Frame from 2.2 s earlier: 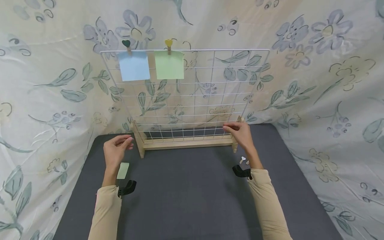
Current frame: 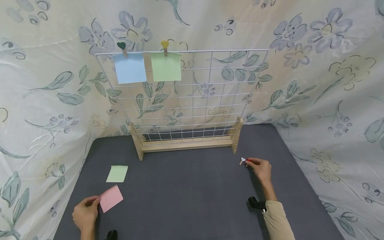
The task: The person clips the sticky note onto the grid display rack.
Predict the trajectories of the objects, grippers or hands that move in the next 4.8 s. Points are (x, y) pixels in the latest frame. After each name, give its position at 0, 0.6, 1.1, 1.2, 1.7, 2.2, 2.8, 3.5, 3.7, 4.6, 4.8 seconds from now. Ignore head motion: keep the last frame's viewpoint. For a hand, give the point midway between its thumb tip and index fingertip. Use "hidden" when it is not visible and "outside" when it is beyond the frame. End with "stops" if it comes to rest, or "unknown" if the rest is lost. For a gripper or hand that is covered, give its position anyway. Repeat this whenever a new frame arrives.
pink sticky note: (110, 199) (131, 177) (151, 168) (154, 168) (165, 158) (173, 146) (182, 131) (189, 111) (191, 107) (198, 85) (198, 81)
red heart clothespin: (248, 163) (237, 153) (229, 148) (228, 146) (225, 137) (223, 127) (221, 117) (217, 102) (219, 97) (218, 71) (217, 68)
left hand: (95, 200) (119, 176) (142, 163) (144, 162) (158, 151) (165, 139) (174, 123) (180, 103) (182, 99) (188, 75) (188, 71)
right hand: (250, 160) (240, 153) (230, 147) (229, 146) (226, 135) (224, 126) (221, 114) (219, 99) (221, 93) (219, 67) (218, 63)

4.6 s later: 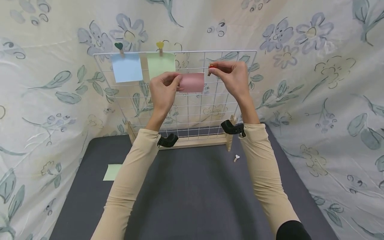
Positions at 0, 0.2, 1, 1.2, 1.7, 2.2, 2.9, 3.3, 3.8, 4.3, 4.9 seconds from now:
pink sticky note: (191, 83) (192, 80) (193, 71) (194, 70) (196, 68) stops
red heart clothespin: (210, 70) (209, 67) (204, 51) (201, 50) stops
left hand: (182, 74) (183, 71) (184, 61) (185, 58) (188, 55) (187, 53) (187, 54) (187, 63) (185, 77) (166, 104) (138, 140)
right hand: (211, 66) (210, 63) (205, 45) (202, 44) (200, 42) (198, 44) (204, 42) (216, 61) (218, 86) (228, 108) (235, 137)

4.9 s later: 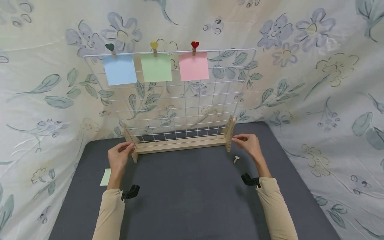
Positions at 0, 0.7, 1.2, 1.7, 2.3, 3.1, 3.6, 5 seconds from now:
green sticky note: (106, 177) (106, 177) (106, 177) (113, 174) (118, 173) (143, 161) (155, 157) (192, 135)
white heart clothespin: (236, 159) (236, 159) (236, 159) (235, 159) (234, 159) (234, 151) (231, 143) (229, 116)
left hand: (134, 143) (112, 168) (104, 171) (103, 171) (108, 173) (134, 159) (149, 153) (186, 128)
right hand: (234, 139) (244, 156) (243, 159) (240, 158) (236, 157) (236, 148) (233, 139) (230, 112)

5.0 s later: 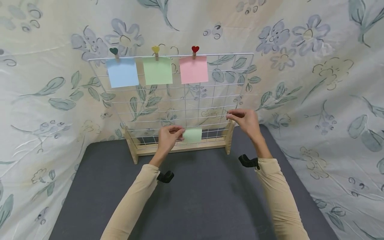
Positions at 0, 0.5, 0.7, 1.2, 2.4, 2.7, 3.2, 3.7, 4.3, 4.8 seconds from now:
green sticky note: (192, 135) (203, 124) (207, 119) (221, 104) (225, 72) (230, 72) (227, 70) stops
white heart clothespin: (228, 117) (230, 101) (230, 96) (234, 80) (242, 50) (234, 47) (231, 51) stops
left hand: (186, 130) (196, 118) (200, 112) (214, 96) (217, 62) (223, 60) (219, 57) (218, 56) (217, 62) (209, 84)
right hand: (229, 114) (232, 98) (232, 93) (237, 75) (243, 44) (235, 40) (233, 43) (232, 46) (241, 56) (229, 82)

